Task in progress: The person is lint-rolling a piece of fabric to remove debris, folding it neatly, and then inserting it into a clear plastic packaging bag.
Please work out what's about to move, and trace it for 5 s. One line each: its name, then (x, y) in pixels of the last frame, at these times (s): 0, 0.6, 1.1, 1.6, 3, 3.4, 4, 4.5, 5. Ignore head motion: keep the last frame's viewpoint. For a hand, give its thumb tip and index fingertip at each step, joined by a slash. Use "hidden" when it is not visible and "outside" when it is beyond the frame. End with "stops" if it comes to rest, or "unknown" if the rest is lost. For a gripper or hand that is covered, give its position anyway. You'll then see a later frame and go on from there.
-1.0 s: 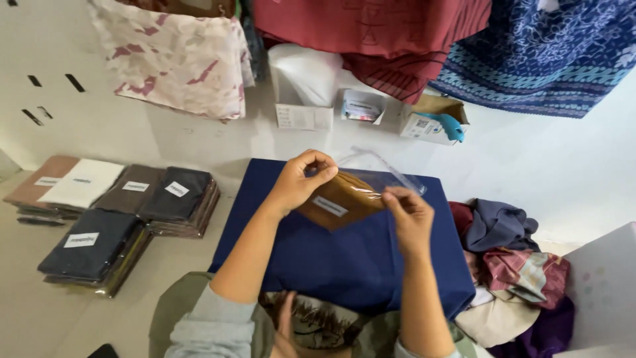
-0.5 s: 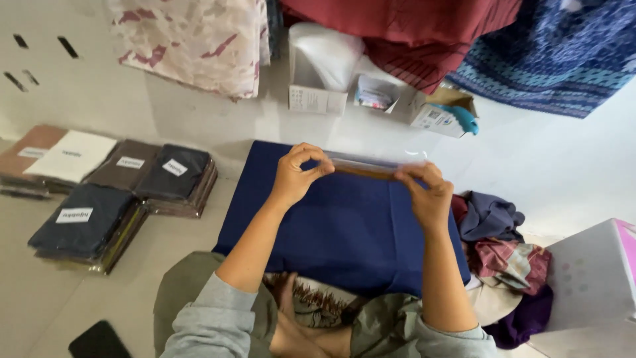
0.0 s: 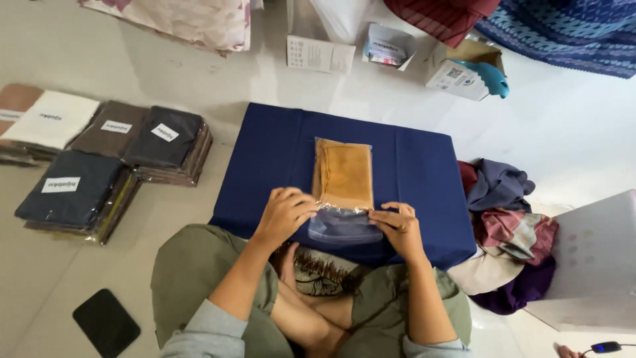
left hand: (314, 213)/(317, 207) (309, 198)/(306, 187) (350, 162)/(342, 143) (343, 161)/(341, 138) (344, 164)/(340, 145) (344, 159)/(339, 146) (339, 149)/(339, 139) (353, 160)/(342, 145) (345, 157)/(340, 144)
right hand: (372, 221)/(371, 216) (370, 196)/(372, 205) (371, 194)/(381, 189) (348, 157)/(353, 141) (347, 162)/(349, 148) (348, 160)/(349, 148) (346, 164)/(348, 145) (346, 168)/(345, 145) (345, 170)/(344, 148)

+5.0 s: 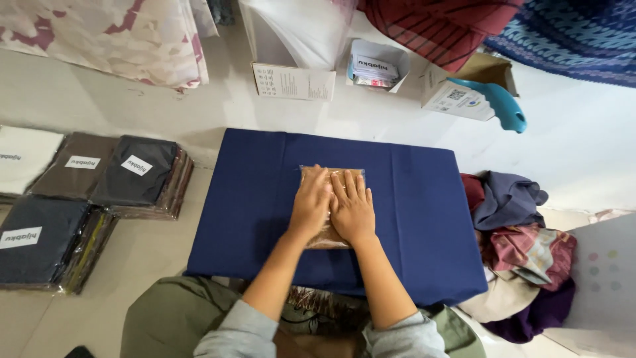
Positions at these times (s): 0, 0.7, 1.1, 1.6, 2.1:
mustard fabric in clear plastic bag: (332, 206) (332, 198) (339, 223) (330, 225) (332, 221)
left hand: (333, 190)/(328, 173) (321, 232)/(320, 218) (308, 195)/(289, 163) (332, 212)/(329, 188) (331, 212)/(329, 189)
right hand: (335, 202)/(333, 176) (359, 228)/(362, 218) (367, 190)/(375, 187) (337, 209)/(339, 186) (335, 207)/(338, 187)

